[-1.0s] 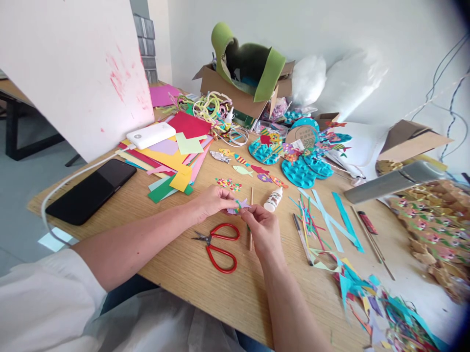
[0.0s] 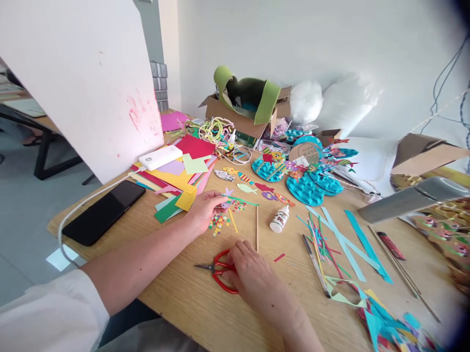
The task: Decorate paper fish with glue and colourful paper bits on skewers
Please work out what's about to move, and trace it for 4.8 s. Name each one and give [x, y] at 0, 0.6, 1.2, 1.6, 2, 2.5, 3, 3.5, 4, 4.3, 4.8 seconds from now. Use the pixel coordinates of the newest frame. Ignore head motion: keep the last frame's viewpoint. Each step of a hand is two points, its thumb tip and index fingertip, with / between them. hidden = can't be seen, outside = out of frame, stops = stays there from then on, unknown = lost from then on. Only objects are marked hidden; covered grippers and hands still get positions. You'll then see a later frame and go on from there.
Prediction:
red-handled scissors: [221, 270] [240, 237] [242, 236] [240, 236] [240, 235] [240, 236] [239, 237] [240, 238] [240, 237] [227, 262] [229, 266]
lilac paper fish: [224, 200] [228, 199] [232, 203] [233, 204] [232, 205] [232, 206] [232, 206] [233, 207] [231, 206] [224, 196] [241, 225]
thin green paper strip: [243, 201] [247, 200] [253, 205] [253, 207] [252, 207] [251, 208] [249, 208] [249, 209] [242, 218] [242, 218] hidden
left hand: [230, 198]/[225, 199] [234, 198]/[228, 201] [237, 203]/[232, 205] [238, 204]/[232, 207] [237, 204]/[232, 207] [238, 205]/[233, 207] [238, 206]/[234, 208] [238, 206]/[235, 208] [237, 203]/[232, 205] [229, 195]/[225, 198] [247, 225]/[242, 226]
right hand: [229, 271]/[230, 270] [233, 234]/[229, 239] [234, 232]/[230, 239] [232, 233]/[229, 238] [230, 232]/[230, 237] [231, 231]/[231, 237] [231, 231]/[233, 240] [232, 231]/[234, 241] [237, 232]/[238, 241] [232, 262]/[235, 264] [246, 228]/[245, 232]

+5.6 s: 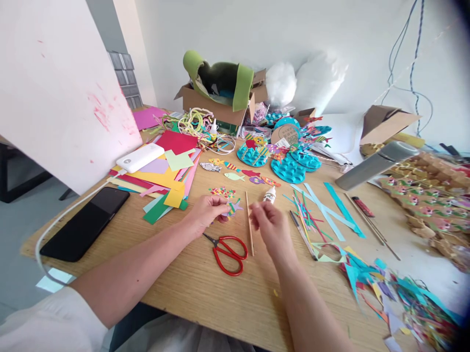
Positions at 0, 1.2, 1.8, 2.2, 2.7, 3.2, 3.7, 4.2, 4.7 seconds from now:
white glue bottle: [269, 197] [257, 214] [259, 214] [259, 214] [269, 205] [262, 215] [274, 209] stops
lilac paper fish: [231, 208] [225, 207] [224, 209] [226, 210] [226, 206] [209, 185] [210, 185] [208, 187] [224, 196]
thin yellow paper strip: [222, 207] [222, 207] [222, 207] [222, 207] [222, 207] [222, 207] [222, 200] [222, 194] [249, 192]
left hand: [235, 209]/[232, 211] [231, 205]/[228, 207] [230, 206]/[230, 209] [231, 208]/[231, 211] [230, 203]/[226, 205] [211, 184]/[209, 186] [213, 184]/[209, 188] [211, 184]/[209, 186] [224, 196]/[227, 193]
right hand: [254, 205]/[251, 208] [246, 220]/[256, 206] [246, 219]/[256, 206] [246, 218]/[256, 206] [261, 208]/[263, 196] [261, 210]/[253, 201] [224, 200]/[224, 201] [226, 195]/[226, 197] [254, 192]/[256, 193]

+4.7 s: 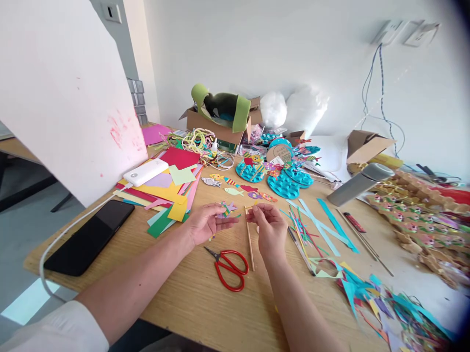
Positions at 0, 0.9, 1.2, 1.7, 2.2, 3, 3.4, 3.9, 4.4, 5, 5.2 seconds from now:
lilac paper fish: [226, 210] [234, 217] [235, 219] [233, 212] [229, 214] [230, 216] stops
thin yellow paper strip: [250, 207] [246, 216] [243, 217] [251, 207] [238, 211] stops
left hand: [226, 210]/[229, 207] [233, 219]/[234, 218] [233, 220]/[234, 220] [234, 214]/[230, 213] [232, 210]/[226, 209] [235, 214]/[230, 212] stops
right hand: [254, 207]/[256, 208] [245, 219]/[240, 221] [244, 217]/[240, 227] [250, 212]/[246, 215] [240, 214]/[232, 220] [238, 214]/[231, 218] stops

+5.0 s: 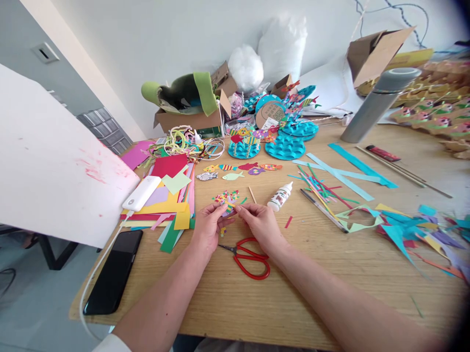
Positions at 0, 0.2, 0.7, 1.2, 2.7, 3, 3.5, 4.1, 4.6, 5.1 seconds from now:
white glue bottle: [281, 197] [281, 197] [281, 197] [281, 197] [281, 197] [281, 197] [281, 197] [281, 197] [285, 189] [279, 183]
lilac paper fish: [228, 210] [228, 210] [228, 211] [228, 211] [231, 210] [232, 211] [231, 211] [231, 213] [219, 209] [218, 207]
left hand: [232, 205]/[227, 205] [232, 205]/[228, 205] [231, 205]/[227, 205] [232, 205]/[227, 205] [235, 207]/[231, 208] [236, 207]/[233, 208] [234, 204]/[233, 208] [235, 207]/[231, 207] [223, 199]/[221, 202] [221, 198]/[219, 202]
right hand: [235, 205]/[231, 212] [235, 206]/[231, 212] [235, 206]/[231, 210] [235, 206]/[231, 210] [234, 208]/[235, 213] [234, 209]/[237, 215] [233, 209]/[236, 215] [233, 208]/[234, 212] [269, 198]/[272, 195] [256, 213]/[264, 214]

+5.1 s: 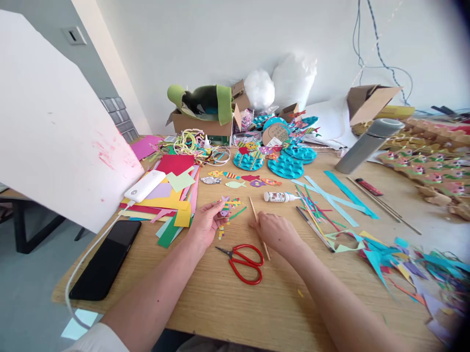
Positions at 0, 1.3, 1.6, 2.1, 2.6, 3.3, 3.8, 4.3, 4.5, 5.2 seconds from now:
red-handled scissors: [242, 261] [243, 241] [238, 218] [235, 229] stops
lilac paper fish: [222, 209] [212, 202] [211, 201] [221, 205] [224, 207] stops
thin yellow paper strip: [232, 203] [223, 195] [222, 193] [232, 198] [234, 199] [234, 199] [235, 199] [235, 200] [235, 200] [242, 203]
left hand: [227, 202]/[224, 205] [217, 196]/[215, 199] [217, 196]/[214, 199] [227, 201]/[222, 203] [229, 202]/[225, 204] stops
right hand: [255, 221]/[261, 223] [253, 244]/[246, 247] [230, 219]/[239, 225] [230, 226]/[239, 232] [232, 225]/[240, 232] stops

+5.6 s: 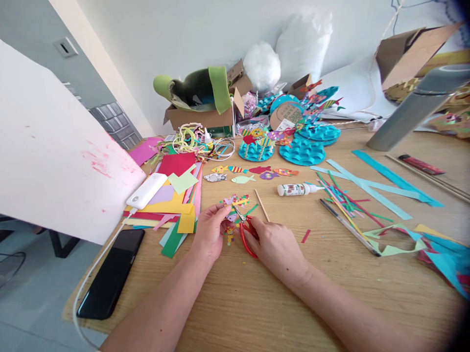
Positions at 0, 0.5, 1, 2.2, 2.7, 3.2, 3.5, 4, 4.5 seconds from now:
red-handled scissors: [246, 232] [247, 231] [270, 214] [255, 225] [249, 229] stops
lilac paper fish: [230, 210] [230, 210] [241, 221] [226, 208] [222, 207] stops
left hand: [235, 206]/[232, 208] [234, 206]/[231, 208] [249, 218]/[245, 216] [239, 210]/[230, 201] [235, 209]/[225, 199] stops
right hand: [245, 228]/[252, 233] [245, 228]/[252, 234] [250, 211]/[258, 215] [243, 218]/[255, 227] [245, 227]/[255, 230] stops

